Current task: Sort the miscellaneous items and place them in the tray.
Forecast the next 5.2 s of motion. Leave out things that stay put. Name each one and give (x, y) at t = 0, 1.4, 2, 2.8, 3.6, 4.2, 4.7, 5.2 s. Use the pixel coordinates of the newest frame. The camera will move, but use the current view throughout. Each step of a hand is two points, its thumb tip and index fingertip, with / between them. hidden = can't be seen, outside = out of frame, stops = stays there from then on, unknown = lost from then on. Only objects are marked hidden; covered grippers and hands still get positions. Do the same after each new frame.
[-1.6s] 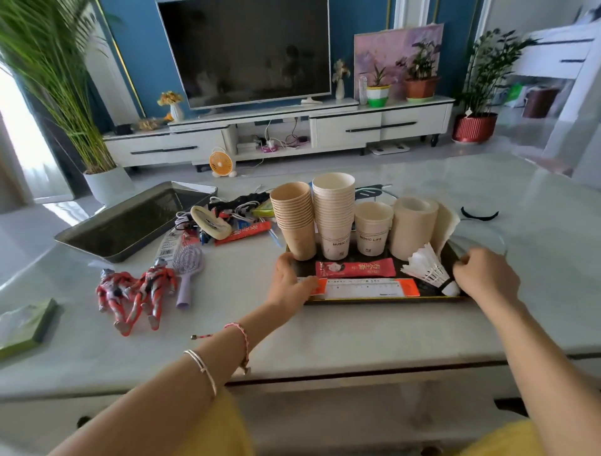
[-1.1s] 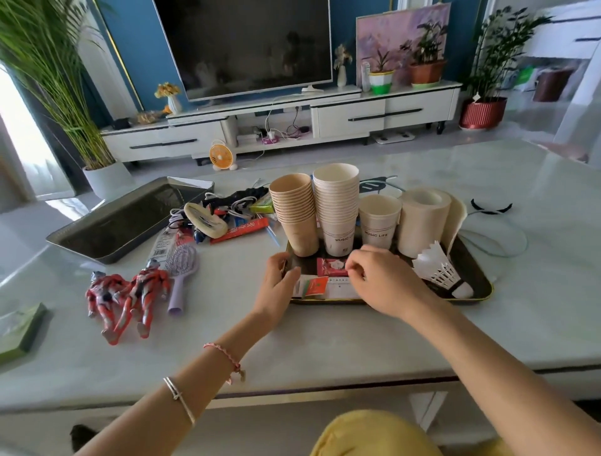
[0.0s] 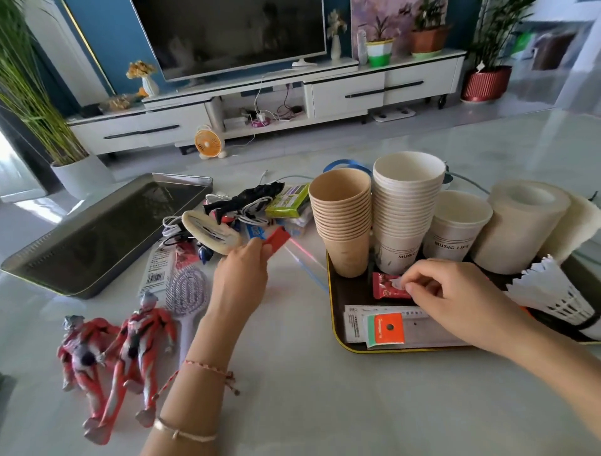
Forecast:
crimson printed sachet: (399, 287) (422, 286) (438, 275) stops
orange-red sachet with white text: (270, 243) (421, 326) (400, 301) (383, 294) stops
crimson sachet with gold lettering: (186, 258) (186, 258) (186, 258) (186, 258) (183, 262) (351, 325) (415, 290) (419, 285)
left hand: (264, 239)/(261, 249) (372, 287)/(379, 276) (360, 280)/(373, 277) (141, 307)/(155, 293) (182, 244)/(182, 258) (308, 337)/(313, 344) (401, 290)/(410, 264) (410, 288)/(396, 274)
right hand: (401, 283)/(395, 292) (473, 290)/(468, 286) (427, 298)/(422, 287) (357, 288)/(358, 298) (375, 297)/(372, 302) (358, 360)/(353, 278) (415, 304)/(411, 266) (418, 289)/(411, 279)

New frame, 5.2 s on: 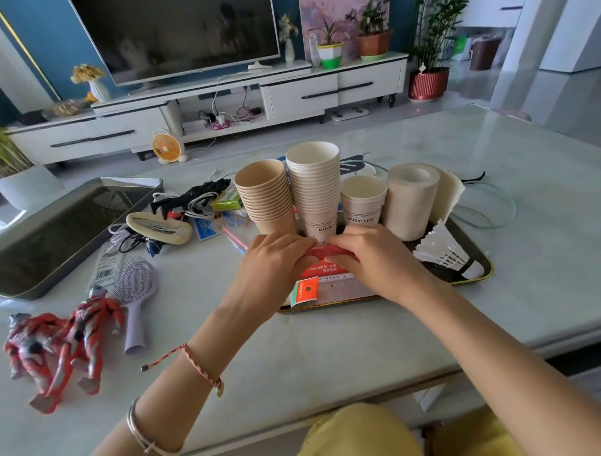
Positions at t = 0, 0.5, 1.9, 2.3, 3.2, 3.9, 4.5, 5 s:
purple, black and silver action figure: (192, 196) (192, 196) (170, 200) (173, 195) (218, 237) (338, 272) (337, 274) (342, 281)
left hand: (316, 253)/(312, 246) (309, 273)/(312, 250) (157, 246)/(160, 232) (154, 248)/(157, 235) (188, 242)/(196, 243) (302, 290)/(299, 277) (278, 278)/(286, 275) (92, 348)/(92, 335)
right hand: (327, 255)/(326, 249) (326, 267)/(323, 263) (181, 207)/(165, 186) (181, 204)/(178, 203) (240, 245)/(238, 247) (383, 259)/(374, 261) (296, 271)/(289, 270) (227, 308)/(222, 312)

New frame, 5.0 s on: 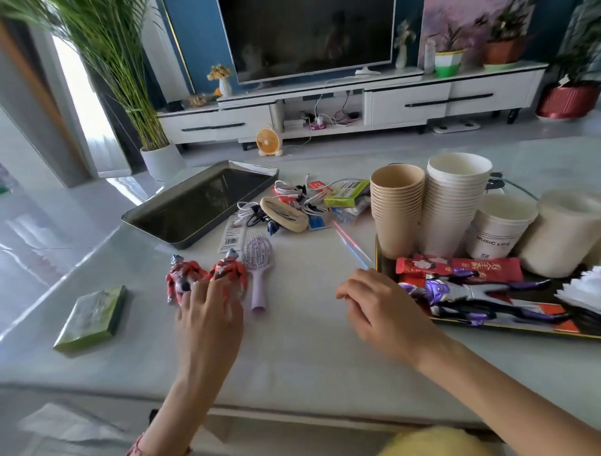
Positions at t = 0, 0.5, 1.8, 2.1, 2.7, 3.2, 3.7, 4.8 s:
red and silver action figure: (224, 284) (210, 274) (457, 271) (454, 268) (468, 259) stops
red and silver action figure: (185, 284) (185, 284) (185, 284) (185, 284) (186, 279) (180, 283) (422, 289) (489, 288)
left hand: (231, 298)/(228, 288) (211, 304)/(188, 284) (455, 284)/(441, 268) (420, 290)/(406, 263) (214, 301)/(197, 298) (189, 300)/(188, 315) (405, 347)/(402, 321) (445, 283)/(451, 271)
right hand: (348, 296)/(340, 298) (362, 285)/(351, 287) (501, 267)/(493, 266) (466, 249)/(451, 257) (343, 279)/(336, 286) (341, 269)/(331, 276) (443, 283)/(439, 236) (502, 299)/(490, 273)

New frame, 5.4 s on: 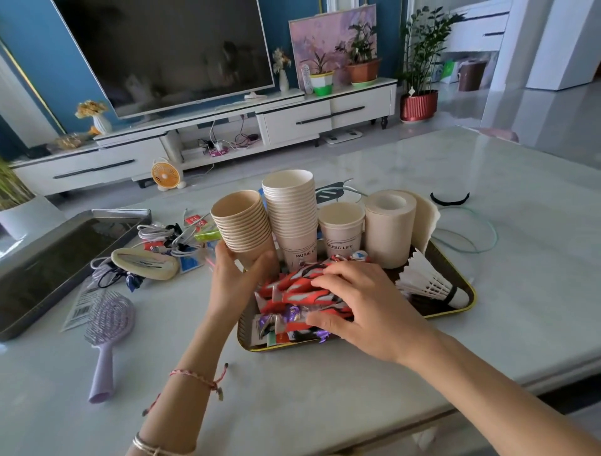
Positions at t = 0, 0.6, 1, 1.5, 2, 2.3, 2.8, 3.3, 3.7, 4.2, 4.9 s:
dark tray with gold rim: (352, 291) (352, 291) (352, 291) (372, 283) (394, 274) stops
red and silver action figure: (321, 301) (321, 287) (324, 293) (348, 288) (375, 279) (368, 283) stops
stack of brown paper cups: (246, 233) (249, 229) (290, 218) stops
long red sachet: hidden hidden hidden (247, 230) (247, 230) (247, 230) (242, 233) (273, 247) (311, 253) (331, 269) (372, 240)
left hand: (268, 254)/(239, 237) (267, 250)/(249, 228) (236, 262)/(240, 262) (254, 261)/(259, 258) (286, 259)/(292, 253) (232, 266)/(240, 252) (205, 266)/(208, 253) (244, 248)/(244, 249) (284, 258)/(284, 265) (307, 275)/(300, 278) (289, 270)/(297, 263)
right hand: (304, 312)/(309, 286) (319, 297)/(319, 272) (334, 285)/(330, 269) (366, 260)/(364, 254) (395, 249)/(389, 247) (291, 268)/(281, 263) (248, 258)/(249, 262) (263, 242)/(252, 242) (329, 240)/(334, 211) (356, 258)/(344, 247) (386, 235)/(382, 225)

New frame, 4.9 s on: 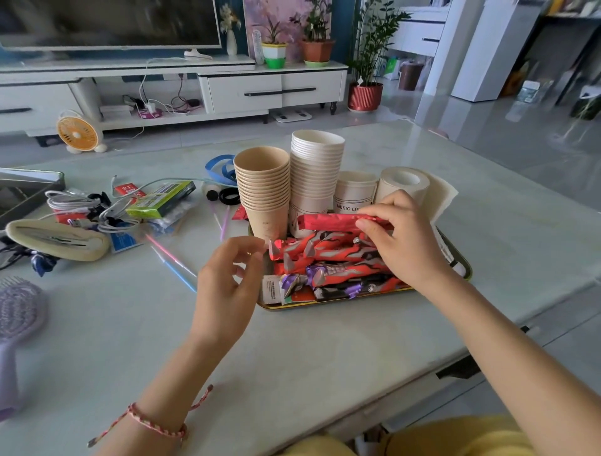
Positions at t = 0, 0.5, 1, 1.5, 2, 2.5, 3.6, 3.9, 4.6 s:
long red sachet: (343, 223) (308, 232) (316, 231) (329, 229) (314, 225) stops
long red sachet: (241, 212) (241, 212) (241, 212) (241, 212) (241, 212) (237, 200) (271, 224) (323, 222) (324, 236)
left hand: (259, 252)/(270, 245) (245, 238)/(257, 233) (263, 255)/(277, 244) (224, 247)/(236, 231) (164, 242)/(171, 227) (146, 242)/(152, 226) (222, 233)/(226, 228) (256, 245)/(263, 233) (222, 259)/(237, 244)
right hand: (358, 218)/(354, 208) (323, 225)/(315, 212) (330, 222)/(327, 213) (356, 222)/(340, 220) (193, 260)/(191, 230) (221, 222)/(239, 209) (301, 216)/(293, 179) (366, 214)/(352, 205) (362, 229)/(341, 220)

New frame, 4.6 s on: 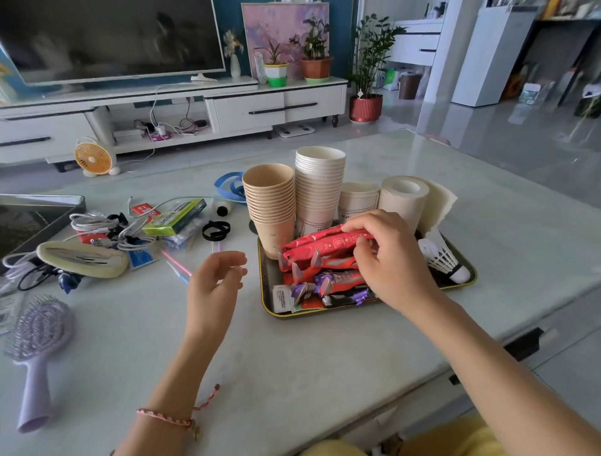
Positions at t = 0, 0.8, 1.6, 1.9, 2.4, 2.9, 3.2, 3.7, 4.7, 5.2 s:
thin blue pen: (178, 273) (178, 273) (186, 289) (180, 296) (279, 304) (321, 304) (335, 308) (333, 305) hidden hidden
left hand: (233, 271)/(246, 256) (149, 278)/(157, 260) (146, 280)/(154, 263) (145, 275)/(152, 259) (211, 263)/(223, 252) (248, 270)/(260, 266) (294, 294)/(291, 300) (303, 304)/(298, 303) (276, 270)/(267, 293) (264, 268)/(267, 274)
right hand: (363, 237)/(344, 229) (221, 284)/(204, 286) (200, 307)/(210, 304) (217, 335)/(212, 316) (311, 292)/(317, 303) (350, 295)/(352, 302) (380, 309)/(378, 317) (376, 308)/(368, 309) (336, 333)/(324, 320) (319, 330)/(305, 319)

